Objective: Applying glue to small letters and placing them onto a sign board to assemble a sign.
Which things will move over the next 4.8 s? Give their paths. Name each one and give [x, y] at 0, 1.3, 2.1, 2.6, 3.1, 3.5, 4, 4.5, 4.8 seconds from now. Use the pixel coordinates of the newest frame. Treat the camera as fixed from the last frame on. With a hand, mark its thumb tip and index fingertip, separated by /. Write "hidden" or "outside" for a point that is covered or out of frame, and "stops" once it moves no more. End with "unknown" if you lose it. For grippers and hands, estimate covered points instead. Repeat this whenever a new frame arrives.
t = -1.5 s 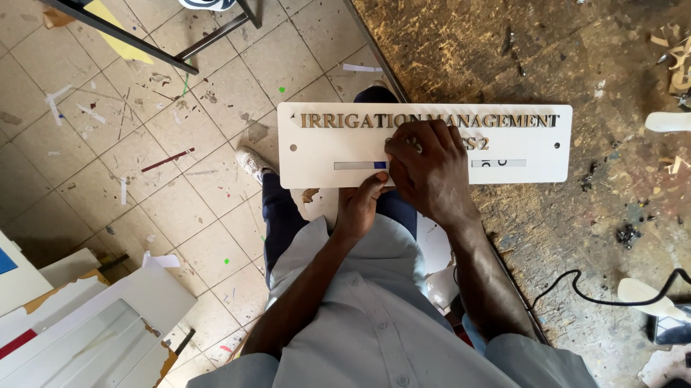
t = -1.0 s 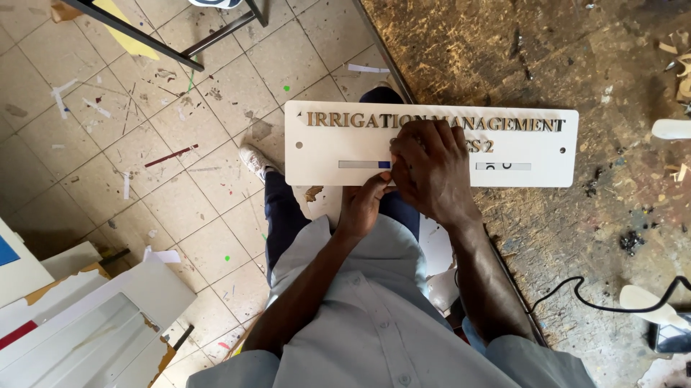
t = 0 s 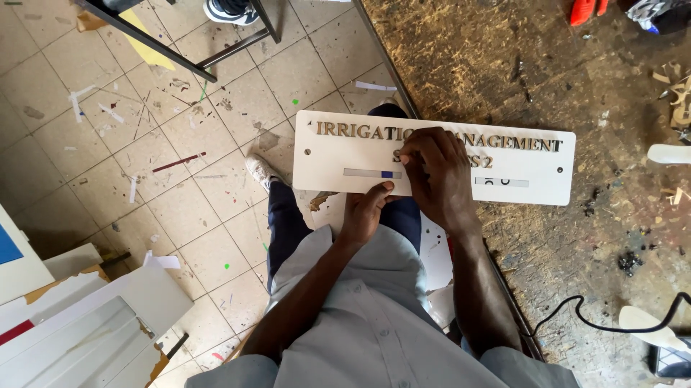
left hand: [388, 190]/[381, 165] [379, 182]/[380, 172] [377, 195]/[372, 172] [376, 199]/[372, 175] stops
right hand: [407, 151]/[402, 156] [501, 99]/[556, 67] [406, 162]/[397, 159] [406, 167]/[400, 167] [406, 168]/[399, 168] [409, 168]/[405, 166] [411, 168]/[404, 168] [411, 165]/[405, 164] [405, 161]/[402, 159]

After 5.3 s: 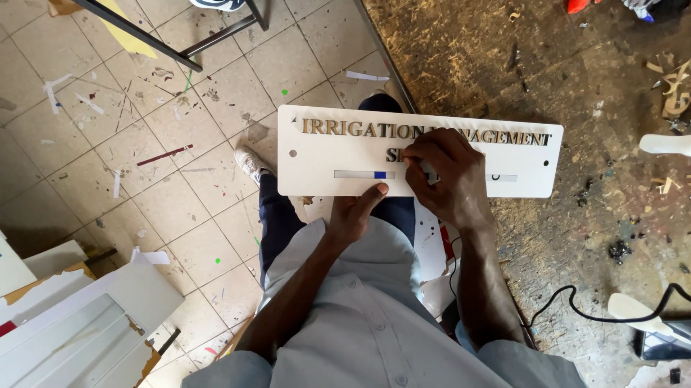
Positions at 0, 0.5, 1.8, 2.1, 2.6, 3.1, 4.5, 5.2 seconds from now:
white sign board with raised letters: [421, 154] [421, 154] [418, 155] [418, 154] [415, 151] [415, 152] [415, 152] [449, 167]
left hand: [372, 193]/[368, 171] [372, 194]/[369, 171] [369, 194]/[366, 175] [375, 182]/[377, 169] [368, 185]/[363, 162] [368, 187]/[365, 167] [364, 189]/[360, 165] [393, 194]/[395, 176]
right hand: [413, 153]/[403, 155] [409, 158]/[405, 162] [433, 141]/[429, 144] [547, 71]/[542, 90] [459, 120]/[448, 121] [419, 144]/[401, 144] [430, 151]/[415, 147] [488, 170]/[479, 165]

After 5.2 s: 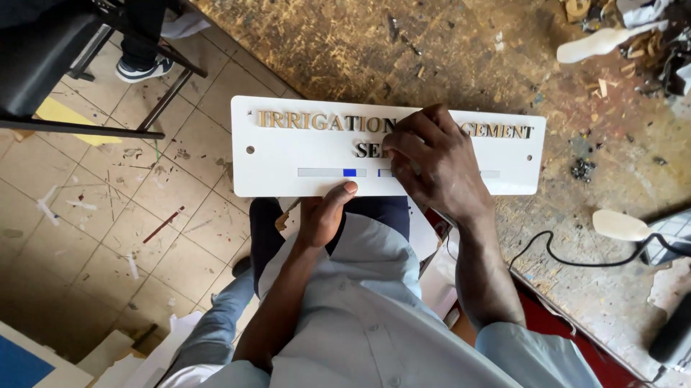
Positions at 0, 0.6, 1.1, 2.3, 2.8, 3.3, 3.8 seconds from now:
white sign board with raised letters: [390, 150] [433, 164] [428, 162] [424, 143] [380, 165] [403, 160] [419, 160]
left hand: [346, 196]/[343, 178] [376, 197]/[378, 178] [374, 196]/[377, 183] [378, 146]/[386, 117] [333, 167]/[340, 143] [348, 167]/[353, 142] [365, 168]/[367, 144]
right hand: [393, 151]/[383, 149] [488, 170]/[473, 168] [485, 171]/[471, 169] [469, 124]/[460, 120] [477, 150]/[463, 139] [492, 137]/[478, 135] [579, 115]/[582, 111]

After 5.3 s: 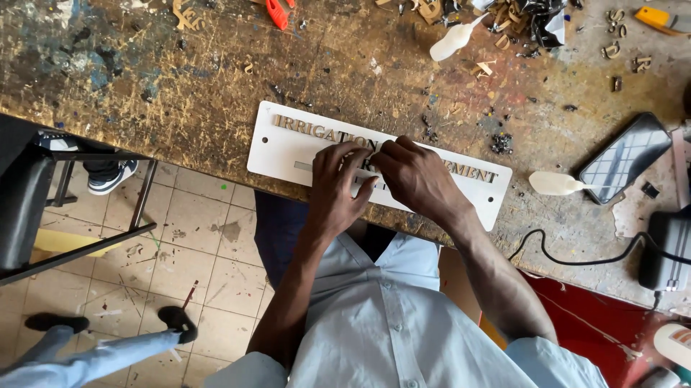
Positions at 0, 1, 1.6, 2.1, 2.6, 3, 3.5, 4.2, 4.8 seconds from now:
right hand: [387, 161]/[379, 171] [391, 161]/[379, 168] [383, 162]/[376, 167] [388, 160]/[376, 169] [387, 161]/[376, 164] [385, 165]/[375, 164] [370, 166]/[373, 159] [390, 171]/[371, 156] [409, 137]/[405, 139]

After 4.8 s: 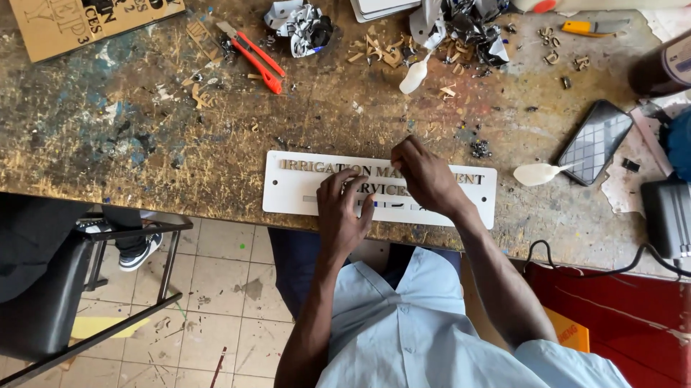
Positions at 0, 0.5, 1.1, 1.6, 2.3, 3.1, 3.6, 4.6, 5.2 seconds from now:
left hand: [371, 195]/[368, 180] [371, 196]/[368, 183] [373, 193]/[369, 181] [385, 201]/[386, 200] [386, 193]/[390, 197] [386, 194]/[391, 199] [383, 196]/[389, 196] [390, 193]/[390, 195] [405, 174]/[405, 173]
right hand: [398, 161]/[395, 163] [444, 122]/[438, 120] [398, 186]/[392, 190] [414, 182]/[407, 181] [417, 183]/[413, 182] [417, 182]/[414, 181] [419, 181]/[414, 182] [418, 180]/[415, 181] [427, 178]/[423, 177]

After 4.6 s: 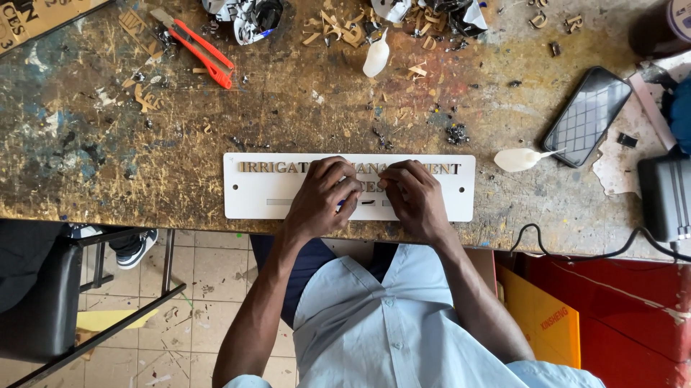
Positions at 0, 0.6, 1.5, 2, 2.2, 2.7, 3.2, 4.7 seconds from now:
left hand: [357, 191]/[357, 192] [368, 172]/[369, 170] [354, 187]/[360, 183] [355, 188]/[359, 183] [356, 188]/[359, 185] [355, 188]/[357, 189] stops
right hand: [383, 178]/[379, 179] [393, 174]/[388, 174] [380, 184]/[376, 182] [372, 187]/[369, 187] [372, 186]/[369, 188] [375, 188]/[369, 192] [368, 188]/[367, 188] [379, 184]/[378, 187]

